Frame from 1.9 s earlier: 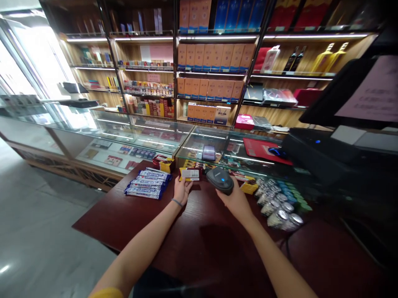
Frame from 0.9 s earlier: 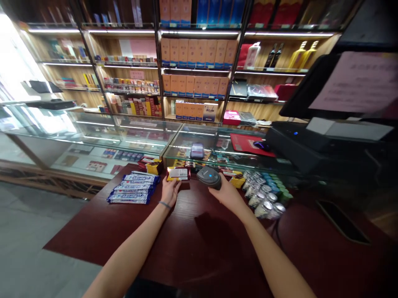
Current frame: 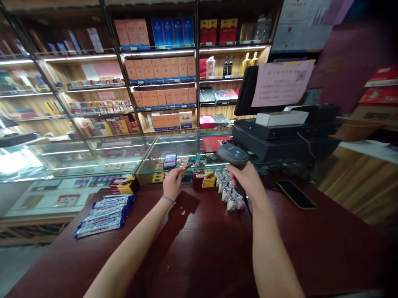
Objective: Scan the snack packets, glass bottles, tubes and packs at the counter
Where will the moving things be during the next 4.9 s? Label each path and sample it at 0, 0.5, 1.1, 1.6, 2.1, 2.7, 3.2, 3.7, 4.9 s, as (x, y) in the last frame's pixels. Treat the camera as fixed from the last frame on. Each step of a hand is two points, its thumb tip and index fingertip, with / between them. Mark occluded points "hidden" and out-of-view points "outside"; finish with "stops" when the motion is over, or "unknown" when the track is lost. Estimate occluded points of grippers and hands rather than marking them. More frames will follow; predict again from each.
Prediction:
black handheld barcode scanner: (233, 155) (255, 153) (252, 153) (222, 156) (178, 181) (171, 190) (181, 191) (177, 200) (179, 197)
red and yellow snack packet: (184, 168) (208, 174) (208, 173) (205, 174) stops
red and yellow snack packet: (123, 180) (123, 180) (123, 180) (123, 180) (123, 181) (124, 183) (130, 180) (149, 189) (148, 194)
left hand: (183, 174)/(181, 170) (213, 181)/(212, 178) (215, 183)/(216, 176) (167, 178)/(167, 169) (129, 188)/(131, 177) (127, 189)/(133, 181) (134, 185)/(134, 180) (144, 192)/(142, 192) (142, 191)/(145, 190)
right hand: (225, 165)/(231, 166) (244, 163)/(251, 170) (242, 162)/(248, 168) (212, 164)/(216, 172) (172, 191)/(176, 185) (168, 201)/(172, 192) (179, 200)/(181, 191) (179, 210)/(180, 198) (180, 207)/(183, 199)

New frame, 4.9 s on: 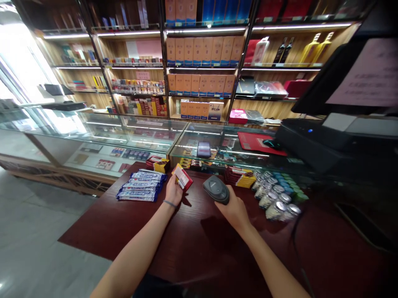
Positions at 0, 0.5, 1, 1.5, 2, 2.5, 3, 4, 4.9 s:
black handheld barcode scanner: (216, 189) (246, 176) (300, 174) (318, 177) (311, 177) (269, 174) (228, 180) (222, 185) (209, 194)
red and yellow snack packet: (183, 177) (193, 173) (236, 169) (247, 172) (247, 172) (242, 171) stops
red and yellow snack packet: (157, 161) (157, 161) (157, 161) (157, 161) (157, 161) (157, 161) (160, 160) (184, 171) (184, 175)
left hand: (176, 173)/(178, 173) (191, 173)/(191, 171) (234, 174)/(240, 169) (248, 181)/(252, 174) (249, 184)/(254, 172) (195, 167)/(199, 159) (163, 169)/(164, 159) (176, 172)/(178, 170) (183, 180)/(180, 176)
right hand: (217, 200)/(220, 192) (243, 185)/(248, 176) (289, 181)/(289, 180) (303, 182)/(306, 188) (295, 181)/(298, 187) (258, 180)/(260, 193) (222, 188)/(224, 189) (218, 195)/(221, 187) (211, 205)/(215, 192)

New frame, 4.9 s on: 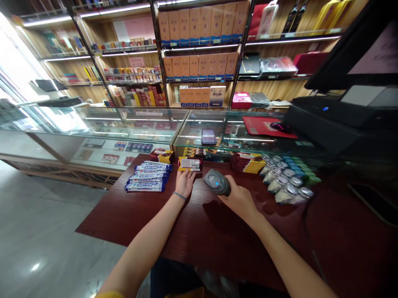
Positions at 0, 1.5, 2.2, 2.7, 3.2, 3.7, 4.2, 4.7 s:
black handheld barcode scanner: (216, 182) (306, 158) (312, 159) (279, 163) (251, 166) (239, 171) (238, 171) (234, 172)
red and yellow snack packet: (190, 165) (251, 156) (259, 156) (253, 156) stops
red and yellow snack packet: (162, 152) (162, 152) (162, 152) (162, 152) (164, 153) (165, 153) (173, 151) (197, 163)
left hand: (189, 169)/(185, 165) (255, 165)/(257, 163) (263, 168)/(269, 161) (243, 168)/(246, 161) (171, 159)/(172, 154) (166, 157)/(167, 153) (171, 157)/(174, 151) (196, 166)/(191, 166)
right hand: (220, 192)/(222, 180) (297, 165)/(297, 161) (302, 165)/(302, 162) unknown

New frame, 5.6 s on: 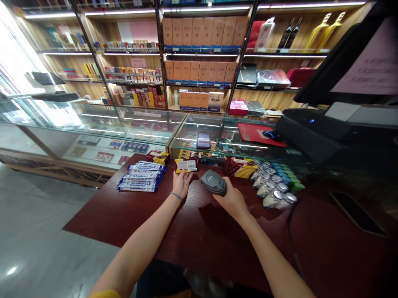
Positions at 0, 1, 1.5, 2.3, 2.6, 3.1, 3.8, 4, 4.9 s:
black handheld barcode scanner: (214, 183) (271, 175) (312, 169) (312, 170) (307, 170) (262, 173) (212, 176) (215, 177) (204, 190)
red and yellow snack packet: (186, 166) (217, 156) (249, 164) (250, 163) (244, 162) stops
red and yellow snack packet: (158, 154) (158, 154) (158, 154) (158, 154) (158, 154) (158, 155) (159, 156) (161, 152) (184, 168)
left hand: (186, 169)/(181, 168) (218, 160)/(216, 154) (249, 170)/(258, 168) (250, 174)/(261, 168) (237, 173)/(243, 164) (164, 162)/(170, 156) (158, 161)/(164, 156) (161, 156)/(162, 151) (183, 170)/(181, 167)

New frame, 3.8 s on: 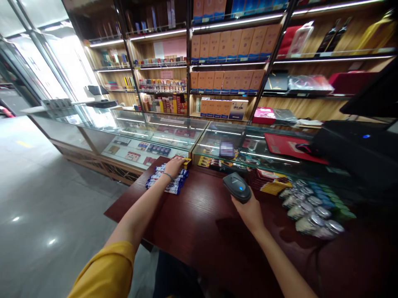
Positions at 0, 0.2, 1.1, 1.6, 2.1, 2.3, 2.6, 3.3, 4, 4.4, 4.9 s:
black handheld barcode scanner: (237, 187) (240, 188) (227, 200) (236, 194) (278, 187) (305, 187) (346, 195) (374, 202) (370, 202) (332, 193) (264, 187)
red and yellow snack packet: (182, 161) (186, 157) (206, 175) (207, 172) (211, 174) (209, 173) (217, 173) (279, 180) (283, 178) (274, 175) (274, 175)
left hand: (182, 165)/(187, 161) (185, 161)/(187, 156) (206, 177)/(203, 174) (208, 177)/(203, 173) (210, 177)/(207, 175) (209, 176)/(206, 175) (218, 175)/(215, 171) (278, 187)/(286, 183) (282, 191)/(294, 180) (247, 180)/(250, 174) (195, 172)/(198, 167)
right hand: (233, 196)/(237, 189) (235, 197)/(240, 191) (229, 210)/(233, 201) (237, 205)/(241, 195) (271, 194)/(273, 190) (291, 193)/(294, 195) (325, 198)/(328, 205) (346, 203)/(351, 214) (343, 202)/(347, 213) (314, 196)/(316, 206) (254, 192)/(258, 197)

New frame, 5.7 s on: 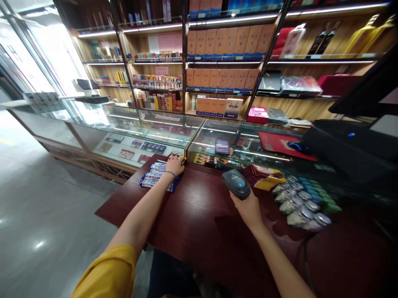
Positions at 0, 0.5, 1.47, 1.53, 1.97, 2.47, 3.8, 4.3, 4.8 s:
black handheld barcode scanner: (236, 183) (240, 183) (229, 193) (229, 194) (235, 189) (294, 183) (383, 203) (386, 204) (382, 204)
red and yellow snack packet: (178, 158) (190, 154) (208, 173) (209, 174) (207, 172) (209, 171) (286, 175) (287, 173) (279, 170)
left hand: (184, 166)/(184, 159) (189, 155)/(189, 152) (206, 175)/(201, 173) (206, 175)/(201, 173) (206, 176)/(201, 172) (208, 174)/(205, 172) (282, 183)/(287, 176) (290, 182)/(293, 178) (276, 179)/(286, 175)
right hand: (230, 192)/(235, 185) (234, 192)/(238, 185) (231, 205)/(234, 192) (230, 205)/(234, 195) (236, 201)/(240, 192) (281, 189)/(284, 190) (351, 199)/(348, 209) (353, 201)/(353, 210) (349, 200)/(348, 209)

